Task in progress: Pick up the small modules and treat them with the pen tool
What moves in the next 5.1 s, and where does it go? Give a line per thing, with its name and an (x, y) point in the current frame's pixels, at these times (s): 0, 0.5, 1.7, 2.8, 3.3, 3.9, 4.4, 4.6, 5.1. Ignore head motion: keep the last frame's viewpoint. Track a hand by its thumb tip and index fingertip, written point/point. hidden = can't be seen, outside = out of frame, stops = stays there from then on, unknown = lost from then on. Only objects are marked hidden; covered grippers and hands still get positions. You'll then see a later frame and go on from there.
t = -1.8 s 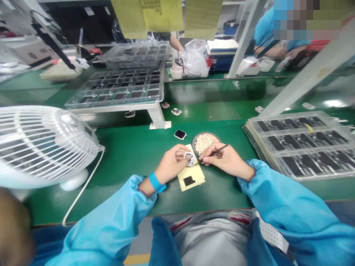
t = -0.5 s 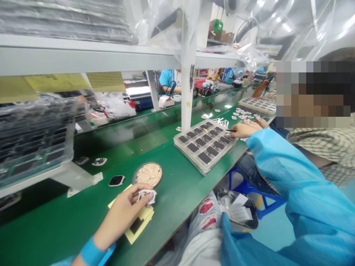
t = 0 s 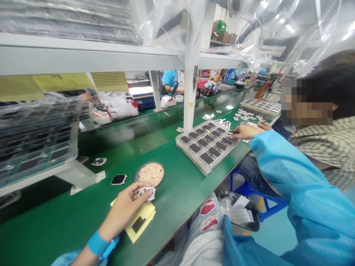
black pen-like tweezers: (234, 133) (227, 126) (145, 170) (150, 168) (150, 167) (149, 167) (148, 170) stops
small white watch module: (147, 194) (139, 192) (122, 202) (118, 185) (120, 184) (121, 184) (119, 186) (121, 186) (124, 185)
left hand: (154, 190)/(153, 188) (148, 184)/(148, 181) (143, 185)/(144, 192) (135, 190)/(132, 171) (139, 184)/(135, 172) (139, 184)/(136, 172) (138, 184)/(137, 174) (141, 185)/(139, 177) (142, 184)/(143, 180)
right hand: (231, 138)/(235, 137) (222, 131)/(223, 127) (138, 181)/(139, 179) (139, 179)/(147, 181) (139, 176)/(147, 180) (139, 177)/(147, 179) (137, 180)/(142, 175) (136, 185)/(142, 182) (135, 184)/(144, 183)

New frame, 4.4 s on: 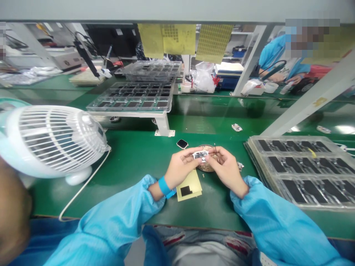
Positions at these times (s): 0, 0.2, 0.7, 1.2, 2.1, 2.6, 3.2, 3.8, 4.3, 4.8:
black pen-like tweezers: (216, 153) (213, 155) (213, 154) (215, 158) (228, 145) (212, 156) (213, 157) (216, 158) (251, 147) (235, 161)
small white watch module: (200, 156) (202, 158) (202, 157) (201, 158) (184, 121) stops
small white watch module: (182, 144) (182, 144) (182, 144) (182, 144) (182, 143) (185, 153) (186, 156) (188, 159) stops
left hand: (204, 160)/(204, 150) (206, 163)/(206, 154) (205, 161)/(205, 158) (200, 161)/(204, 157) (186, 149)/(192, 139) (184, 143)/(193, 148) (191, 155)/(192, 151) (193, 160)/(194, 154) (191, 153)/(193, 149) (194, 164)/(192, 153)
right hand: (204, 157)/(207, 153) (201, 160)/(204, 160) (200, 158)/(205, 161) (205, 160)/(204, 158) (222, 146)/(218, 154) (202, 159)/(204, 159) (202, 163)/(205, 161) (202, 163)/(203, 162) (242, 144)/(237, 150) (240, 167)/(241, 163)

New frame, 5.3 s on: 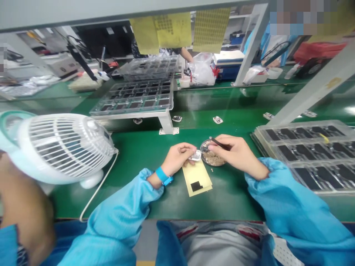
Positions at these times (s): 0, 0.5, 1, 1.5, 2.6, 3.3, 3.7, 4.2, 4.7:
black pen-like tweezers: (219, 144) (214, 147) (215, 145) (217, 145) (215, 147) (219, 146) (214, 153) (221, 142) (219, 142)
small white watch module: (195, 155) (200, 150) (202, 150) (205, 150) (207, 151) (206, 153) (204, 152) (205, 152) (202, 141)
small circuit board: (225, 154) (200, 151) (201, 151) (203, 151) (205, 154) (204, 154) (202, 153) (202, 153) (202, 141)
left hand: (198, 149)/(196, 150) (196, 148)/(200, 144) (204, 157)/(201, 146) (205, 157)/(203, 146) (207, 157)/(205, 149) (203, 157)/(205, 151) (203, 156)/(205, 150) (205, 154)/(204, 149) (201, 141)/(206, 136)
right hand: (210, 147)/(207, 147) (204, 153)/(206, 158) (205, 151)/(207, 156) (206, 153)/(208, 148) (202, 154)/(207, 153) (209, 148)/(207, 147) (208, 156)/(203, 153) (218, 142)/(217, 147) (213, 145)/(212, 146)

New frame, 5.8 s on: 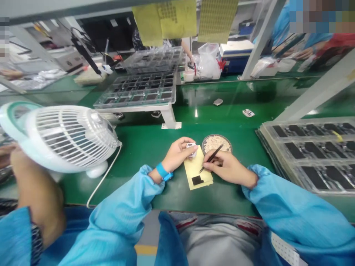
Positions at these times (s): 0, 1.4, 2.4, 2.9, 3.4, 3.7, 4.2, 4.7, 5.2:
black pen-like tweezers: (211, 157) (222, 151) (267, 158) hidden hidden hidden hidden hidden outside
small white watch module: (191, 150) (197, 153) (213, 152) (211, 160) (201, 164) (191, 165) (183, 152) (182, 149) (191, 138)
clear plastic tray with black pads: (316, 151) (316, 151) (316, 151) outside outside hidden hidden hidden hidden
left hand: (199, 148)/(196, 145) (202, 154)/(200, 151) (201, 149)/(199, 144) (203, 151)/(198, 144) (200, 152)/(198, 144) (196, 152)/(197, 146) (188, 143)/(189, 137) (187, 141)/(187, 134) (190, 142)/(186, 131)
right hand: (204, 166)/(204, 162) (211, 154)/(210, 152) (263, 155)/(252, 156) outside unknown

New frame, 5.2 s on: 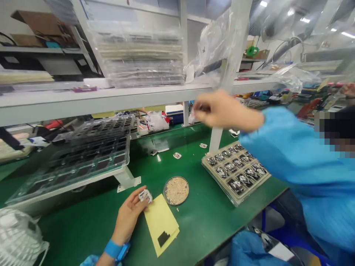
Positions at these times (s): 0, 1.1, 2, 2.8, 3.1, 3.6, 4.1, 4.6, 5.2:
black pen-like tweezers: (201, 108) (176, 187) (175, 188) (182, 175) (183, 185) (183, 191) (181, 180) (175, 190) (173, 191)
small white watch module: (145, 197) (160, 197) (162, 197) (164, 198) (164, 199) (163, 199) (162, 197) (163, 200) (164, 201)
left hand: (150, 198)/(146, 186) (157, 195)/(160, 191) (164, 203)/(162, 190) (166, 204)/(163, 190) (165, 203)/(164, 191) (163, 203)/(164, 191) (162, 201)/(161, 190) (166, 206)/(163, 192) (167, 206)/(165, 195)
right hand: (193, 117)/(194, 113) (167, 196)/(167, 194) (167, 194)/(170, 200) (177, 181)/(176, 190) (177, 191)/(174, 189) (176, 196)/(171, 195) (177, 181)/(178, 180) (166, 200)/(166, 192) (163, 202)/(165, 195)

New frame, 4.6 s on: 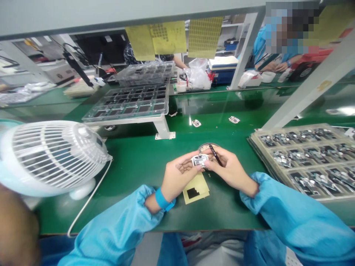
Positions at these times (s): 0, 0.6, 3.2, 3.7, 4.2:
black pen-like tweezers: (216, 155) (213, 156) (214, 150) (228, 149) (214, 159)
right hand: (204, 163)/(203, 153) (201, 163)/(202, 157) (214, 153)/(208, 149) (225, 145)/(227, 157) (207, 166)/(207, 164)

